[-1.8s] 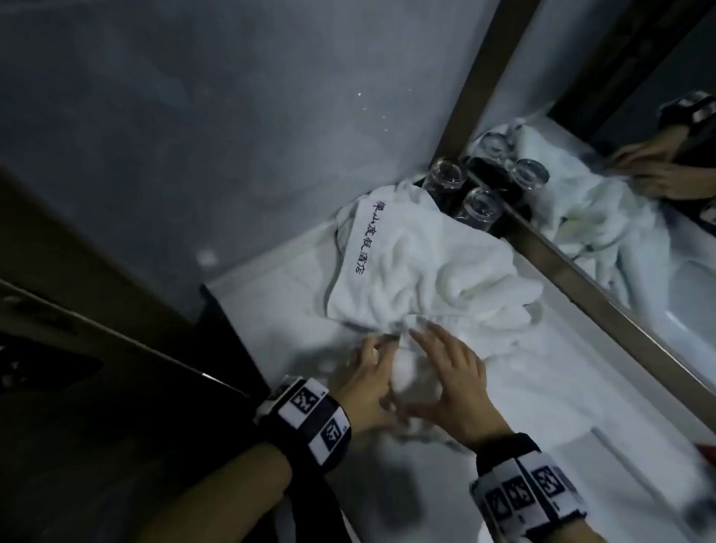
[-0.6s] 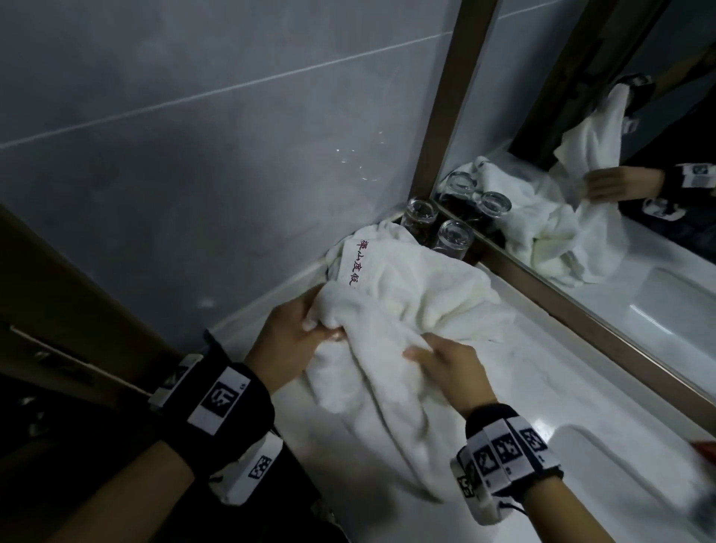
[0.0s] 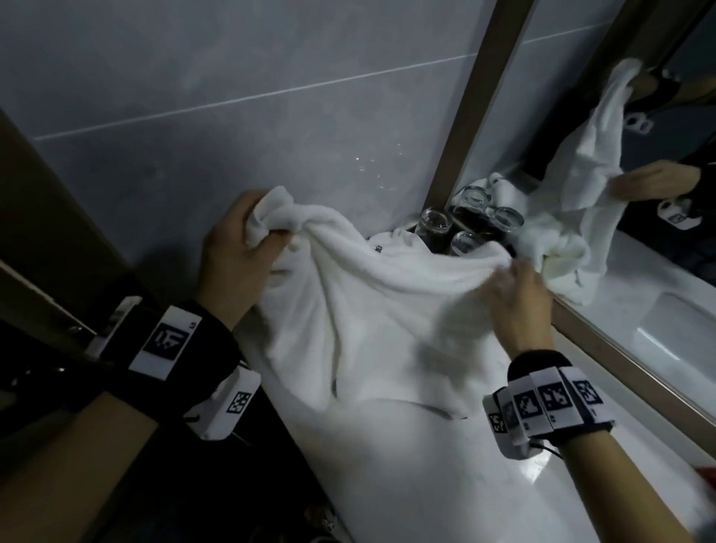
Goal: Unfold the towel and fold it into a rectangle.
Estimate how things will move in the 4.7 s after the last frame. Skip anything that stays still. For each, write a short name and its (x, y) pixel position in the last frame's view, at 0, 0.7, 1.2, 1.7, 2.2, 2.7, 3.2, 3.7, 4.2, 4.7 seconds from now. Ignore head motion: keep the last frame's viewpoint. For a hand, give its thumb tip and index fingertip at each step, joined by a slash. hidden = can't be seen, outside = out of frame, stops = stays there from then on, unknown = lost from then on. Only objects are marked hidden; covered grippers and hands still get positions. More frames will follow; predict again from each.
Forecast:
white hand towel with red logo: (380, 313) (340, 310) (309, 330) (337, 342) (319, 336) (352, 322) (377, 320) (361, 344) (356, 346) (362, 357)
left hand: (293, 223)/(284, 209) (352, 303)/(341, 267) (294, 249)/(303, 234) (326, 335)/(299, 228) (300, 269)/(289, 274) (279, 251)/(281, 252) (342, 333)/(327, 293) (345, 394)/(325, 327) (327, 410)/(309, 378) (300, 395)/(308, 392)
right hand: (490, 278)/(504, 270) (364, 245)/(369, 229) (285, 358)/(302, 288) (358, 283)/(341, 252) (334, 320)/(345, 263) (459, 237)/(401, 255) (426, 254)/(378, 257) (344, 401)/(373, 372) (349, 425)/(373, 396) (403, 396)/(396, 419)

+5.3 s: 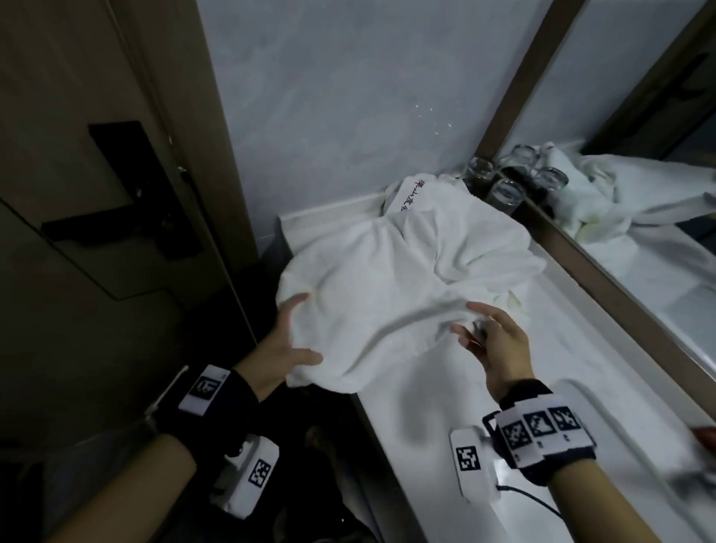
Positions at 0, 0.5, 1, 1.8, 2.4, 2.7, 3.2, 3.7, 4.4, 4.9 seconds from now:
white hand towel with red logo: (369, 302) (365, 321) (367, 339) (379, 299) (377, 307) (391, 267) (381, 272) (374, 250) (400, 247) (413, 242)
left hand: (319, 353)/(313, 295) (315, 405)/(307, 361) (278, 340)/(275, 349) (313, 233)/(309, 230) (362, 252)/(358, 246) (348, 221)/(348, 218) (322, 242)/(321, 240) (354, 206)/(361, 195) (337, 217)/(336, 215) (424, 219)/(426, 216)
right hand: (479, 327)/(468, 303) (468, 338)/(473, 362) (426, 333)/(481, 357) (435, 260)/(433, 260) (398, 277)/(410, 273) (430, 246)/(448, 233) (429, 230)/(435, 233) (361, 211)/(363, 210) (468, 205)/(468, 223) (445, 195)/(461, 211)

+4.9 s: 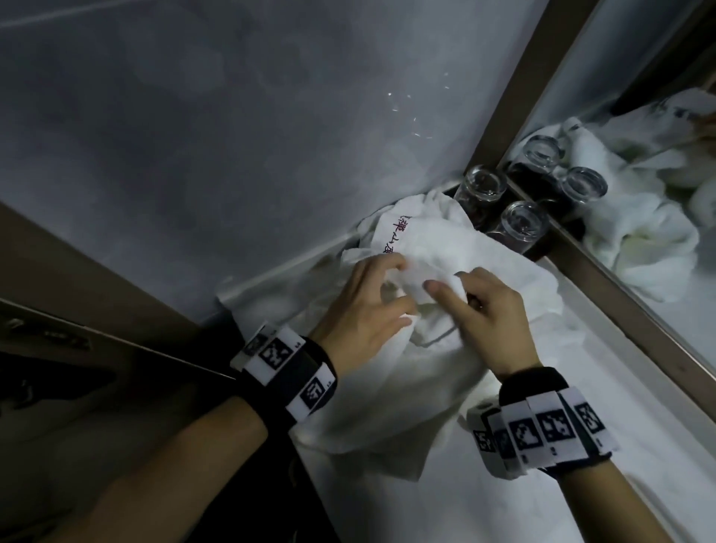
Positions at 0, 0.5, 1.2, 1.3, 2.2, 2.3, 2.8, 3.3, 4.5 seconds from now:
white hand towel with red logo: (392, 364) (381, 353) (367, 368) (373, 375) (380, 379) (380, 380) (416, 355) (412, 342) (393, 358)
left hand: (406, 317)/(408, 311) (344, 257)/(347, 255) (363, 326)/(361, 266) (412, 345)/(404, 299) (422, 323)/(434, 325) (421, 345)/(434, 327) (349, 350)/(348, 337) (310, 277)/(311, 269) (348, 325)/(324, 301)
right hand: (432, 283)/(459, 315) (435, 363)/(449, 345) (389, 327)/(409, 303) (374, 331)/(395, 306) (403, 314)/(414, 273) (400, 317)/(415, 271) (520, 261)/(519, 286) (349, 363)/(339, 341) (334, 301)/(341, 312)

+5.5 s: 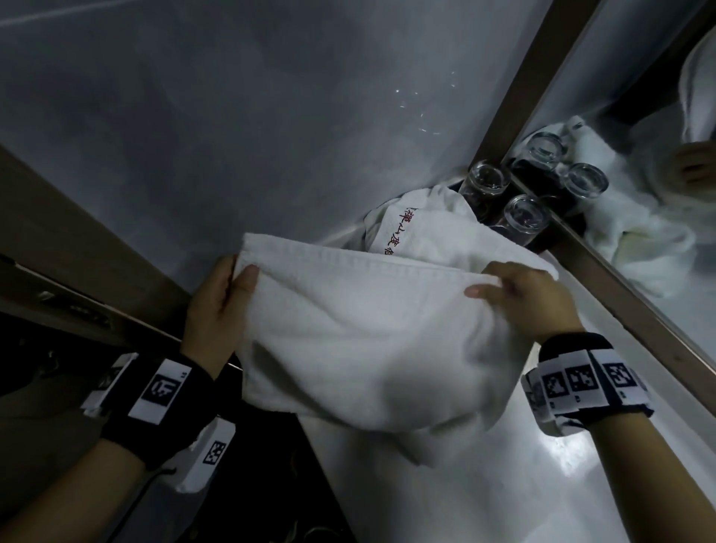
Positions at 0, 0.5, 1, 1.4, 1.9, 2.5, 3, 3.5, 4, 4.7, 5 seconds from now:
white hand towel with red logo: (386, 341) (382, 336) (389, 339) (390, 359) (399, 419) (396, 442) (400, 431) (395, 418) (396, 404) (396, 396) (393, 406)
left hand: (251, 267)/(259, 265) (276, 307)/(264, 281) (290, 406)/(277, 378) (259, 395)/(267, 400) (259, 443)/(254, 486) (269, 445)/(268, 463) (267, 449)/(265, 467) (269, 393)/(269, 386) (361, 310)/(364, 288) (351, 290)/(348, 283) (339, 327)/(324, 303)
right hand: (463, 288)/(480, 291) (493, 296)/(511, 271) (418, 438)/(446, 415) (475, 420)/(472, 424) (533, 508)/outside (495, 442)/(509, 434) (527, 318)/(515, 310) (495, 317)/(482, 287) (408, 307)/(412, 285) (405, 283)/(417, 273) (413, 320)/(433, 298)

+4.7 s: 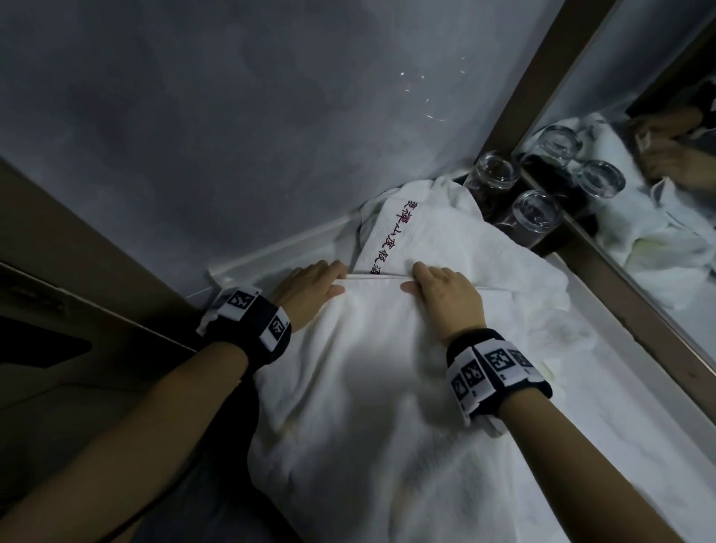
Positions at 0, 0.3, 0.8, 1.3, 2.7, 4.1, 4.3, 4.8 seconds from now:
white hand towel with red logo: (386, 403) (382, 415) (379, 384) (377, 398) (380, 439) (370, 391) (370, 391) (375, 387)
left hand: (342, 285)/(339, 277) (326, 325)/(311, 298) (271, 274)/(286, 244) (292, 442)/(300, 392) outside/(299, 501) (312, 422)/(300, 425) (339, 323)/(350, 308) (352, 304)/(345, 295)
right hand: (401, 280)/(415, 270) (409, 321)/(431, 298) (493, 264)/(478, 244) (424, 441)/(430, 404) (531, 533)/(536, 522) (456, 355)/(444, 347) (414, 314)/(406, 301) (377, 294)/(379, 270)

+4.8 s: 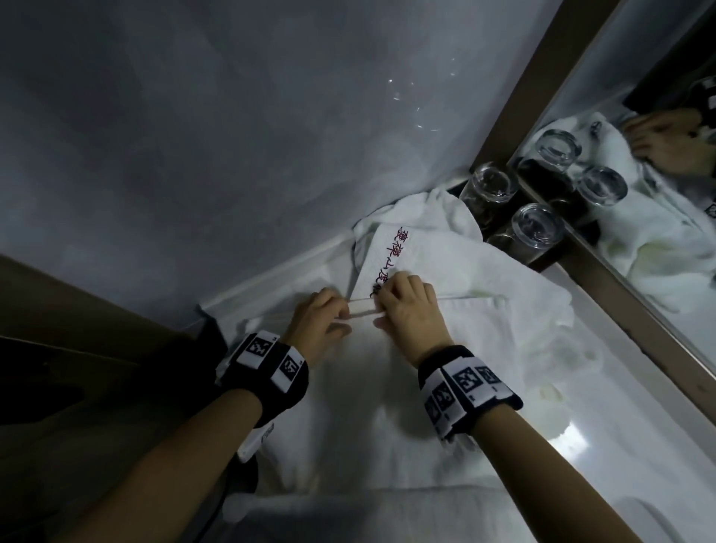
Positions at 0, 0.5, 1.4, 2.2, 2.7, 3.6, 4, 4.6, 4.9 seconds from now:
white hand towel with red logo: (378, 414) (375, 415) (362, 480) outside outside outside outside (394, 391) (408, 386)
left hand: (350, 330)/(343, 321) (345, 307)/(340, 311) (316, 409)/(313, 383) outside outside outside outside (260, 267)/(257, 254) (319, 362)/(313, 313)
right hand: (375, 319)/(376, 293) (367, 303)/(367, 283) (383, 427)/(374, 382) (473, 458)/(483, 450) (505, 437)/(525, 420) (552, 452)/(554, 481) (606, 433)/(590, 429) (560, 306)/(554, 289) (527, 355)/(532, 316)

